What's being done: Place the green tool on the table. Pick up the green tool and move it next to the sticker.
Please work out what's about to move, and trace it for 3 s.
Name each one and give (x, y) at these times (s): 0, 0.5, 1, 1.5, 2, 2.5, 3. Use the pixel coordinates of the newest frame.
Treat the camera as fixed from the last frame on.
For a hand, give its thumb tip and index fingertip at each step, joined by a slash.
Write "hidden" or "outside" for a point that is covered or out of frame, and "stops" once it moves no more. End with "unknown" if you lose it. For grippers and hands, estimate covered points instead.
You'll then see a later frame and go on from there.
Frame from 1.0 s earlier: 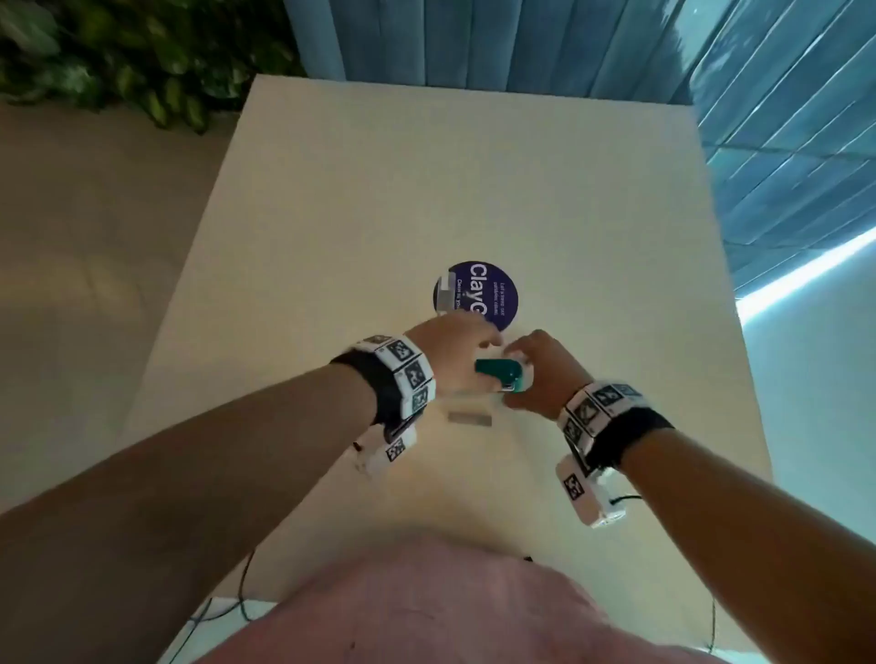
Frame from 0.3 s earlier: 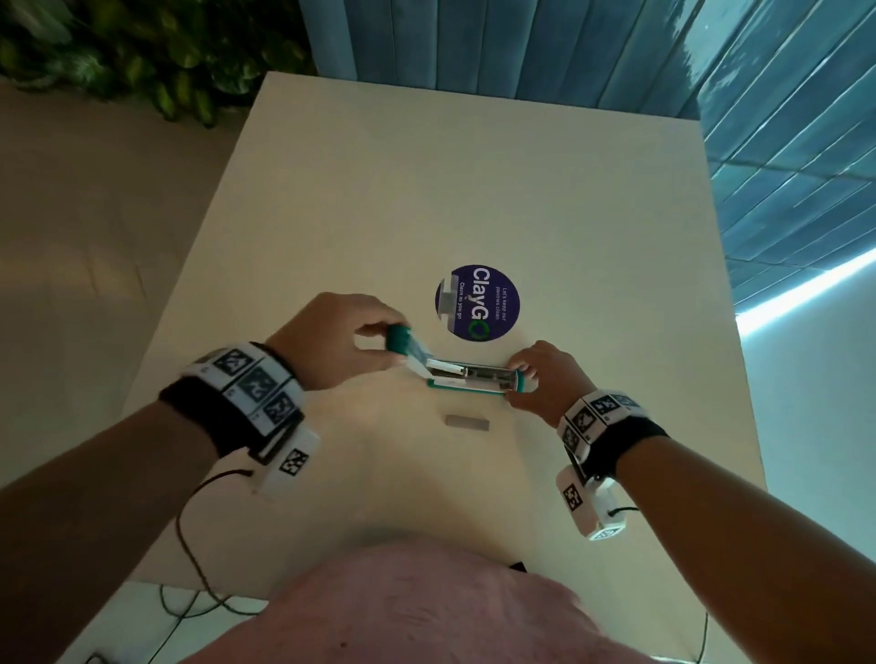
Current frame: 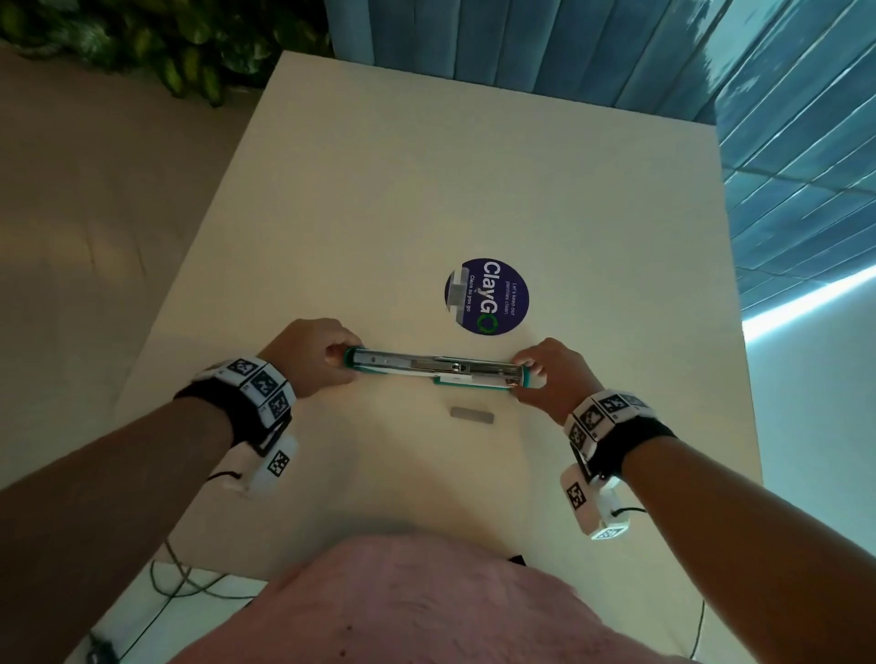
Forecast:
green stapler: (441, 367) (438, 367) (438, 365) (438, 367) (438, 367) (441, 367) (506, 373)
strip of metal staples: (472, 413) (472, 413) (499, 375) (508, 370) (507, 372) hidden hidden
left hand: (356, 375)/(364, 350) (358, 375)/(363, 351) (359, 375)/(365, 352) (359, 374)/(365, 351) (359, 375)/(365, 352) (357, 364)/(369, 339) (502, 384)/(511, 356)
right hand: (512, 394)/(513, 366) (464, 445)/(463, 408) (490, 379)/(486, 374) (497, 371)/(493, 366) (496, 369)/(487, 367) (513, 406)/(515, 374) (514, 398)/(513, 372)

